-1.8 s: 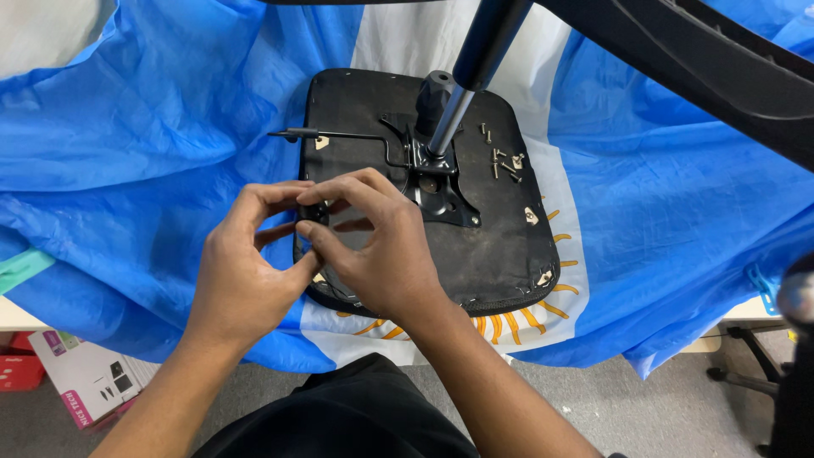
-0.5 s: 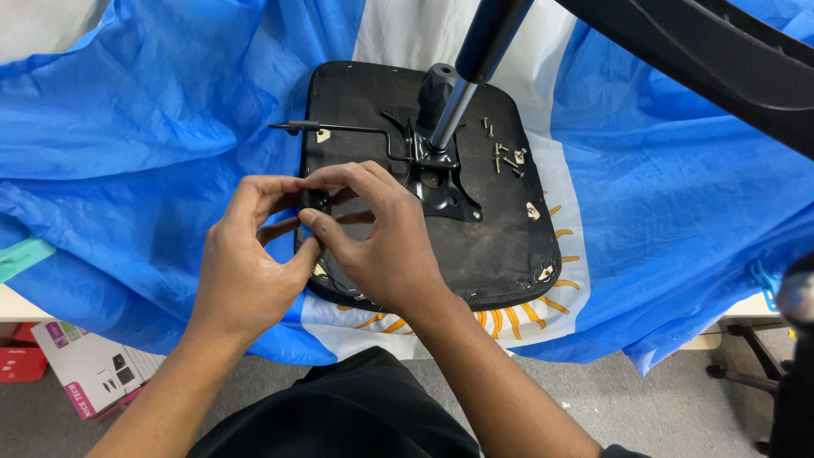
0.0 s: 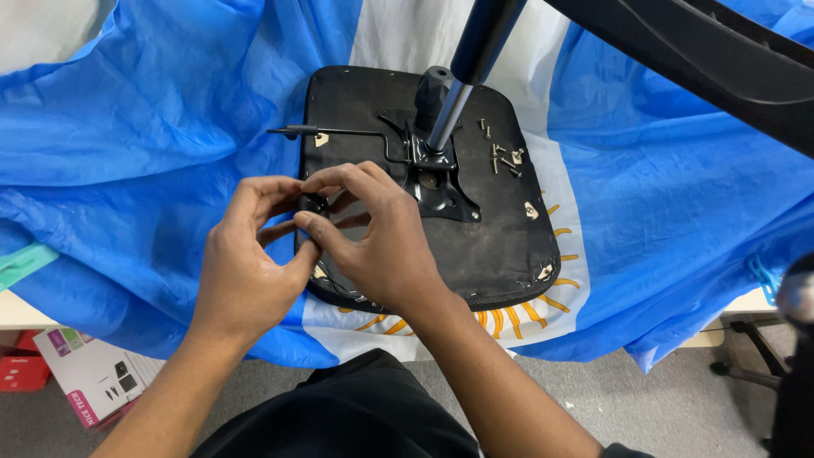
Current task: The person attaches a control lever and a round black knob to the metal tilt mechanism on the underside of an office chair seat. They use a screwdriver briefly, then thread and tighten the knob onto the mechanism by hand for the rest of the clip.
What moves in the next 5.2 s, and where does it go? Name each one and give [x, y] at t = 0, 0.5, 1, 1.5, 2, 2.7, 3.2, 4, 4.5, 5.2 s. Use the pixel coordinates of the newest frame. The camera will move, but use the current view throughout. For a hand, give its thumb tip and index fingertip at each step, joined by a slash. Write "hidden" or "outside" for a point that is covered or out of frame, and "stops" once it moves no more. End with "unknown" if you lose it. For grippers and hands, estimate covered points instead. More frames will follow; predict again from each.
right hand: [298, 224]/[307, 189] [295, 230]/[314, 193] [303, 226]/[322, 195] [295, 231]/[307, 199] [295, 234]/[309, 202] [298, 216]/[314, 195] [294, 218]/[307, 185] [291, 221]/[308, 193] [290, 217]/[317, 191] [301, 200]/[311, 187]

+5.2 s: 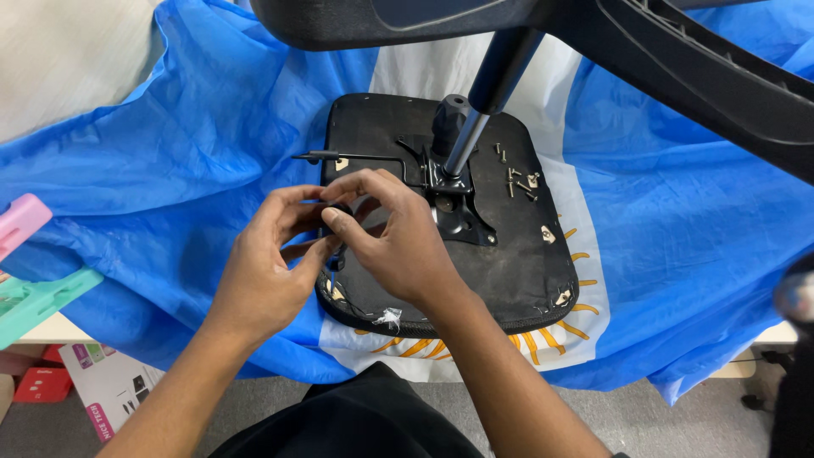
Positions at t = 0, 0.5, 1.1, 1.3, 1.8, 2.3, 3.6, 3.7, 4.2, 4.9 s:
left hand: [335, 239]/[324, 196] [329, 242]/[318, 200] [331, 250]/[328, 210] [322, 242]/[314, 191] [335, 253]/[320, 211] [331, 249]/[327, 215] [335, 249]/[332, 204] [336, 242]/[332, 198] [339, 247]/[338, 209] [335, 241]/[334, 198]
right hand: [324, 217]/[333, 204] [312, 226]/[322, 205] [310, 233]/[336, 211] [308, 227]/[319, 202] [309, 233]/[329, 209] [307, 237]/[337, 219] [318, 233]/[337, 204] [320, 228]/[330, 206] stops

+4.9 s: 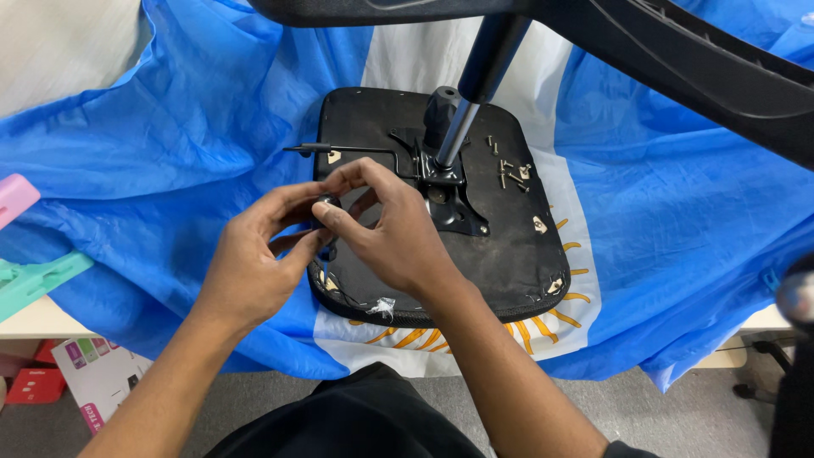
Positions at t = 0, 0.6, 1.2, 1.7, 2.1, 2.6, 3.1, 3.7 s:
left hand: [326, 235]/[325, 191] [326, 237]/[315, 199] [335, 245]/[316, 206] [341, 244]/[318, 202] [329, 229]/[318, 187] [327, 228]/[315, 176] [326, 230]/[314, 180] [326, 228]/[311, 191]

